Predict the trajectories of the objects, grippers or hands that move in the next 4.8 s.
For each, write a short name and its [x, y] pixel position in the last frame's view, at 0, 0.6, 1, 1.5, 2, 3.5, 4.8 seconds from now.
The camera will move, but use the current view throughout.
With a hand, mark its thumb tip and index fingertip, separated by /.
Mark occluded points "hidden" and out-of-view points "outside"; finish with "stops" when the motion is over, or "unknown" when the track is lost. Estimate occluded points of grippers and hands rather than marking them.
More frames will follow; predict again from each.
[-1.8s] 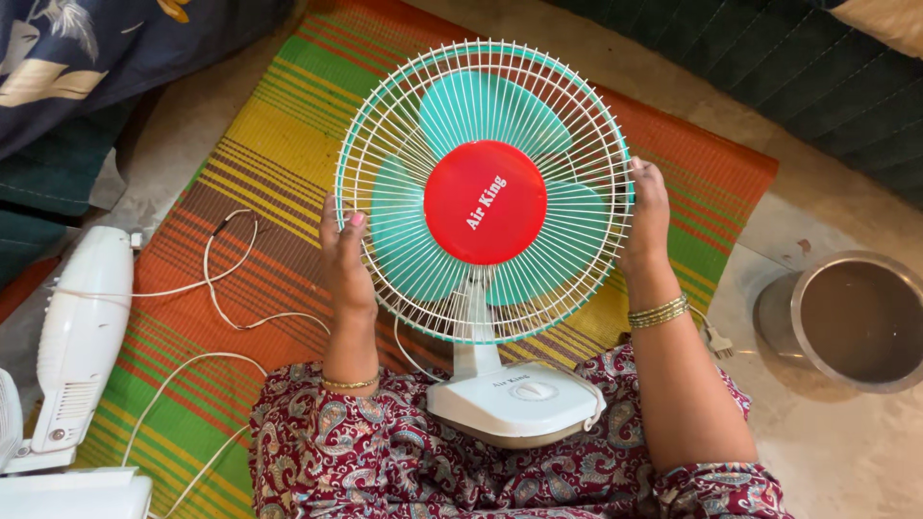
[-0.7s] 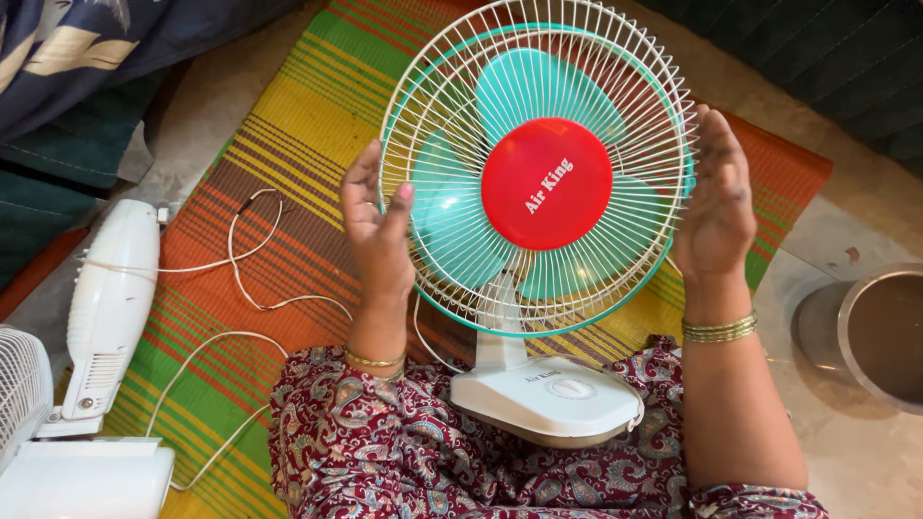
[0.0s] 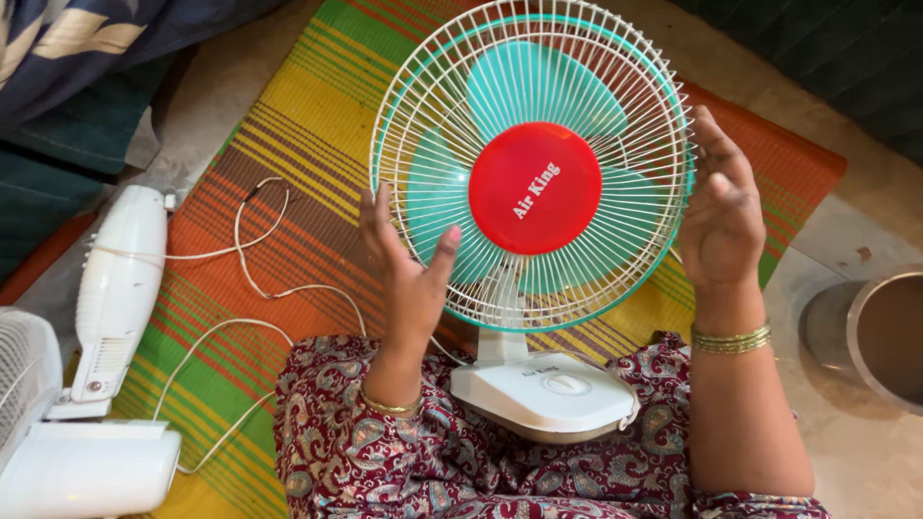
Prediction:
table fan with teal blades: [528, 238] [546, 232] [536, 232] [540, 230] [544, 234] [535, 235] [530, 227]
white wire fan grille with red centre: [535, 187] [584, 187] [572, 193] [555, 140] [584, 191] [548, 181] [522, 177]
teal plastic fan rim ring: [534, 173] [568, 168] [558, 173] [555, 171] [561, 173] [546, 163] [536, 167]
left hand: [449, 231]/[383, 187] [412, 272]/[423, 251] [469, 308]/[443, 282] [463, 302]/[437, 271] [446, 282]/[433, 260] [444, 229]/[393, 189] [433, 230]/[387, 197]
right hand: [728, 181]/[704, 120] [548, 310]/[504, 271] [525, 321]/[502, 259] [542, 324]/[503, 284] [601, 263]/[665, 173] [685, 166]/[713, 132] [694, 163]/[682, 155]

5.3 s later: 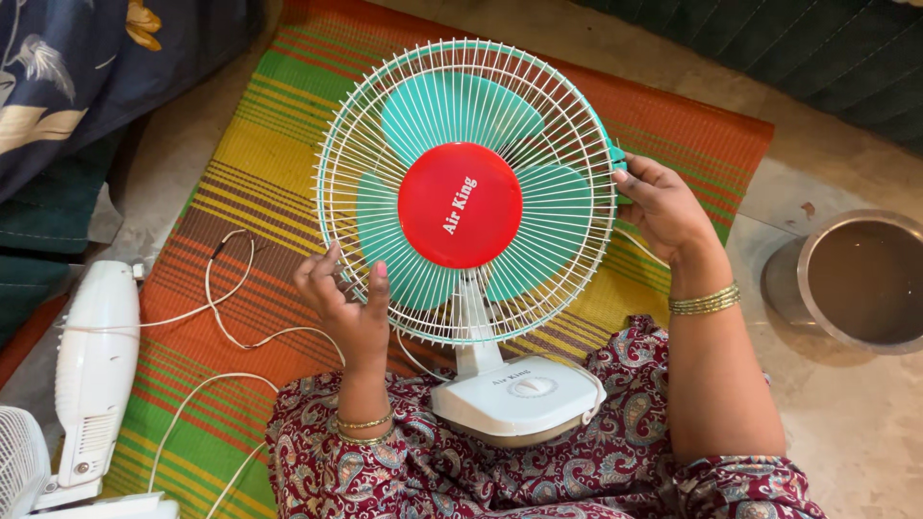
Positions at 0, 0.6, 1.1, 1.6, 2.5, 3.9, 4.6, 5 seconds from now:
table fan with teal blades: [470, 248] [471, 248] [474, 250] [472, 244] [465, 238] [476, 218] [456, 238] [459, 237]
white wire fan grille with red centre: [459, 205] [458, 202] [457, 195] [459, 181] [392, 317] [185, 239] [222, 298] [276, 321]
left hand: [383, 268]/[337, 245] [378, 264]/[336, 244] [382, 267]/[340, 245] [396, 256]/[349, 237] [127, 423]/[90, 434] outside [269, 330]/[262, 357] [368, 297]/[347, 292]
right hand: [617, 171]/[599, 161] [610, 231]/[595, 203] [605, 225]/[599, 189] [590, 239]/[593, 195] [573, 223]/[581, 184] [570, 241]/[561, 243] [565, 238]/[571, 231] [564, 233]/[570, 229]

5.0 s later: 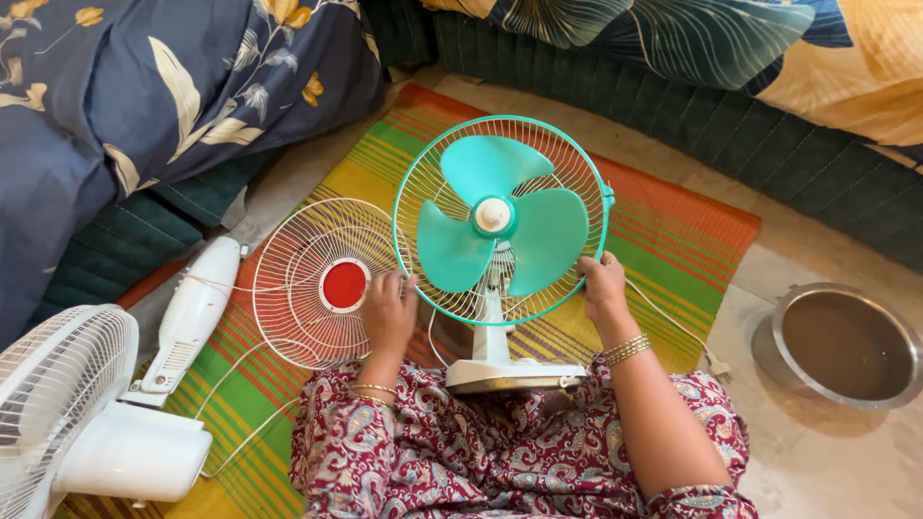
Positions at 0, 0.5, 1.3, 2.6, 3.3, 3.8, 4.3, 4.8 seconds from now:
table fan with teal blades: [495, 251] [486, 248] [487, 249] [504, 260] [498, 294] [490, 299] [493, 298] [505, 296]
teal plastic fan rim ring: [500, 221] [492, 214] [486, 218] [482, 244] [481, 280] [463, 291] [465, 286] [474, 288]
left hand: [417, 278]/[402, 272] [467, 315]/[455, 308] [467, 308]/[460, 310] [405, 271]/[391, 270] [369, 262]/[367, 281] [388, 259]/[377, 261] [382, 257]/[377, 277] [383, 268]/[387, 257]
right hand: [579, 260]/[584, 259] [554, 281]/[563, 277] [570, 336]/[568, 291] [657, 286]/[634, 261] [545, 227]/[542, 195] [452, 227]/[464, 215] [453, 217]/[456, 209] [518, 267]/[528, 244]

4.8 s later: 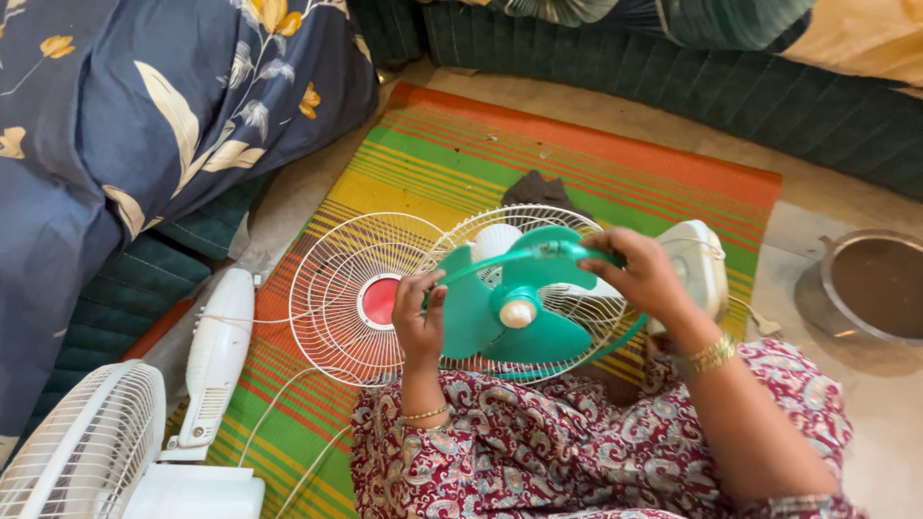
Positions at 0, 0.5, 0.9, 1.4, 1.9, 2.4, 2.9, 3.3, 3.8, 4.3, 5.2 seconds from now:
teal plastic fan rim ring: [537, 296] [566, 394] outside outside outside outside outside outside outside [524, 436] [507, 350]
left hand: [442, 287]/[439, 274] [545, 403]/[532, 371] outside outside outside outside/[582, 500] outside outside [551, 465]/[497, 368] [616, 413]/[561, 330] [555, 354]/[501, 296]
right hand: [578, 268]/[584, 244] [586, 391]/[589, 366] outside/[712, 501] outside outside outside [668, 379]/[670, 378] [726, 381]/[731, 377] outside [620, 406]/[608, 381] [649, 375]/[639, 343]

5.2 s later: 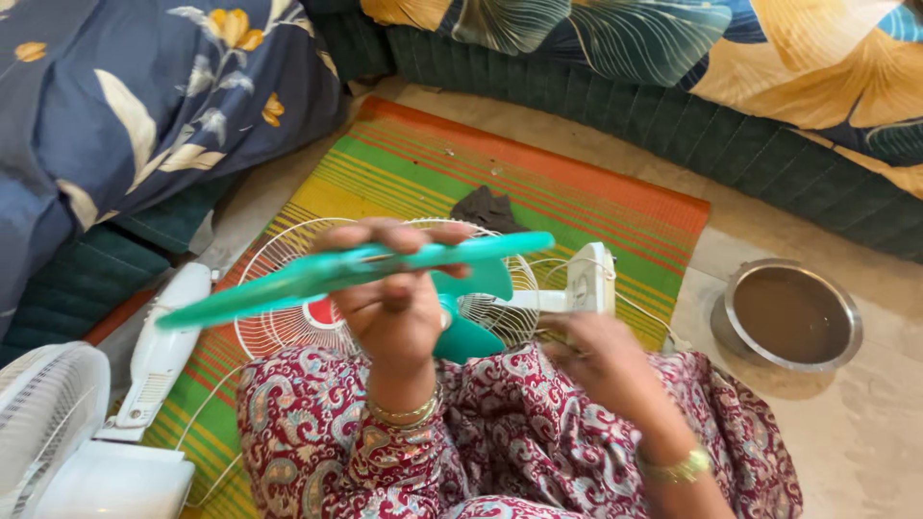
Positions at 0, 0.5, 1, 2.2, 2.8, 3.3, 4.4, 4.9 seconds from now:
teal plastic fan rim ring: [356, 274] [328, 291] [355, 300] [343, 297] [364, 325] [425, 318] [449, 329] [461, 317]
left hand: [398, 283]/[357, 230] [475, 297]/[468, 241] [386, 292]/[413, 267] [415, 309]/[420, 282] [387, 317]/[401, 293] [397, 399]/[385, 354] [470, 349]/[463, 322] [475, 331]/[471, 299]
right hand: [549, 352]/[543, 323] [490, 292]/[487, 270] [439, 294]/[444, 284] [449, 307]/[449, 291] [438, 333]/[431, 294] [468, 332]/[459, 294] [487, 338]/[479, 317] [499, 315]/[487, 302]

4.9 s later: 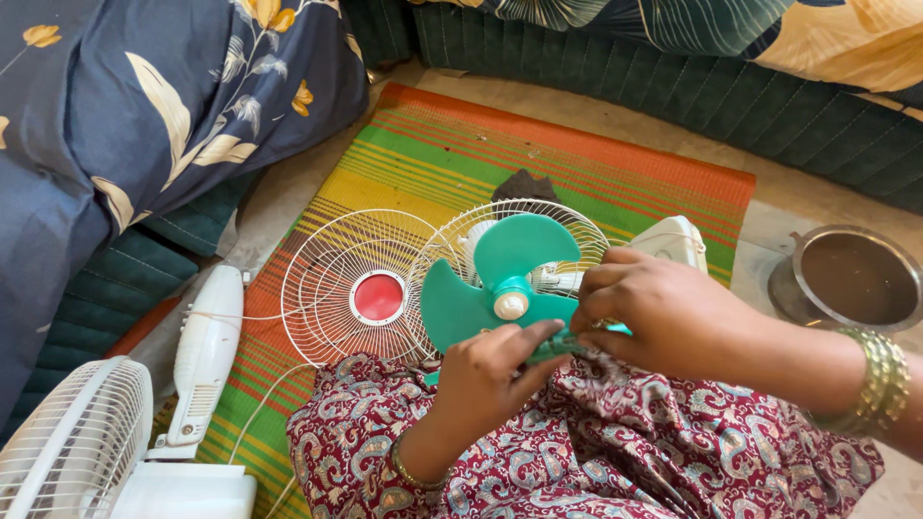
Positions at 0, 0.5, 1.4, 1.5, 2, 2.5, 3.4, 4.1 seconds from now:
right hand: [596, 345]/[578, 330] [584, 347]/[576, 338] [580, 357]/[580, 345] [579, 359]/[579, 345] [572, 344]/[555, 318] [583, 338]/[570, 320] [581, 339]/[583, 322] [572, 324]/[571, 313]

